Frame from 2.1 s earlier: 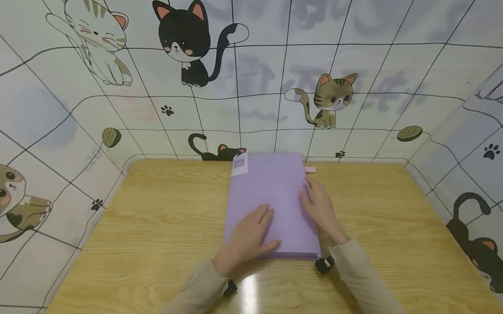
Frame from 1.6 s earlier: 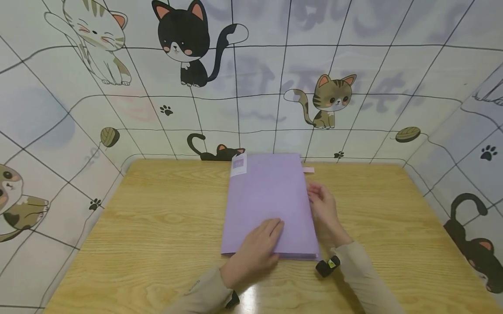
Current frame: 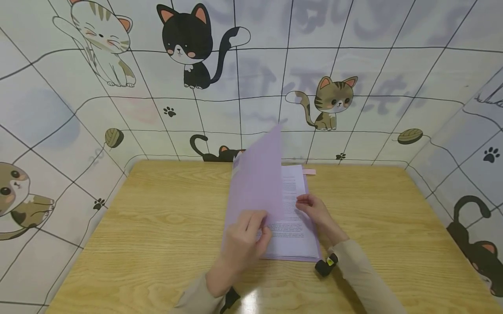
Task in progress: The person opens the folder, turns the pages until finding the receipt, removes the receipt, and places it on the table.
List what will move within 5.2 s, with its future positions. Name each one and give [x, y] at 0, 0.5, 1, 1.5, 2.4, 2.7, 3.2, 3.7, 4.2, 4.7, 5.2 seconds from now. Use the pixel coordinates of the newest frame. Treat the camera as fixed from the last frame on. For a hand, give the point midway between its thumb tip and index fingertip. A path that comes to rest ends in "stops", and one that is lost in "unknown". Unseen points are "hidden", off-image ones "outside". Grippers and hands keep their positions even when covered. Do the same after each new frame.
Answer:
purple folder: [263, 203] [259, 206] [250, 206] [241, 205] [232, 208] stops
left hand: [266, 221] [244, 216] [216, 212] [188, 210] [152, 219] [145, 223] [133, 231] [144, 243] [170, 229] [194, 218] [201, 215]

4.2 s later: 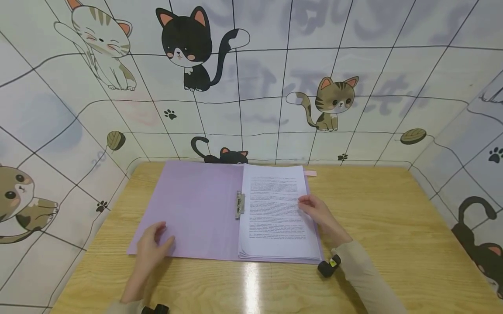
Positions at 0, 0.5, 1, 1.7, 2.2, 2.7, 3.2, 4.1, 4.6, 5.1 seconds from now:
left hand: [171, 231] [195, 220] [202, 217] [202, 221] stops
right hand: [302, 202] [302, 202] [302, 202] [301, 200] [303, 180] [298, 171] [297, 166] [299, 171] [298, 186] [294, 188]

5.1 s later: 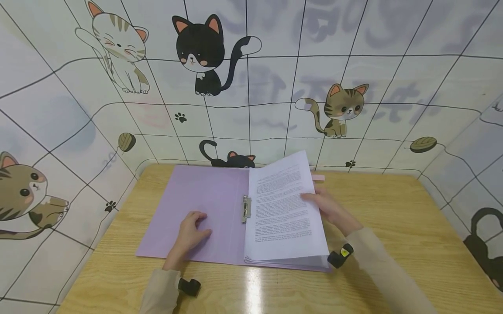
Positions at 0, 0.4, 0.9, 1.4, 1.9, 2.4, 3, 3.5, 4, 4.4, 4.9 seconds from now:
printed white page: [283, 208] [280, 206] [277, 203] [270, 199] [263, 198] [256, 197] [252, 196] [246, 201] [234, 203] [228, 205] [225, 208]
left hand: [211, 225] [211, 225] [211, 225] [212, 224] [233, 225] [254, 237] [251, 236] [229, 229] [208, 228] [199, 229] [196, 233]
right hand: [302, 193] [296, 191] [284, 191] [271, 189] [263, 189] [257, 189] [253, 191] [253, 195] [264, 194] [274, 190] [286, 187]

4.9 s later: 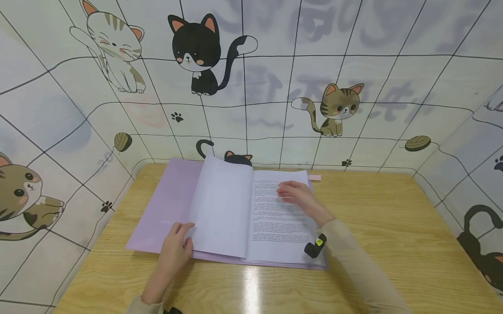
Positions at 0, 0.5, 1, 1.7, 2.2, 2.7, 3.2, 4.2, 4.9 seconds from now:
right hand: [283, 186] [289, 185] [296, 180] [310, 171] [309, 170] [309, 169] [307, 173] [302, 177] [297, 183]

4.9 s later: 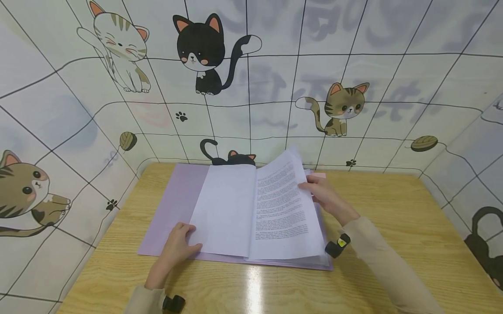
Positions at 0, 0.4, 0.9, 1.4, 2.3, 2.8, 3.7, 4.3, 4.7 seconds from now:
printed white page: [282, 207] [279, 204] [275, 202] [270, 200] [260, 196] [252, 195] [240, 202] [229, 204] [226, 207]
right hand: [300, 183] [296, 181] [288, 176] [278, 174] [263, 175] [254, 177] [252, 181] [272, 184] [289, 184]

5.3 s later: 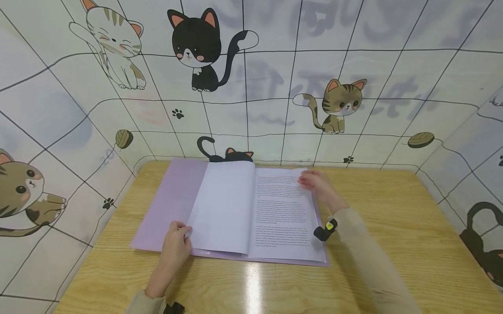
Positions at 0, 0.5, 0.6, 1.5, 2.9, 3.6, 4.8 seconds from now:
printed white page: [281, 213] [281, 213] [282, 211] [281, 210] [285, 203] [282, 202] [269, 195]
right hand: [305, 174] [311, 170] [312, 170] [313, 168] [308, 171] [299, 173] [278, 177]

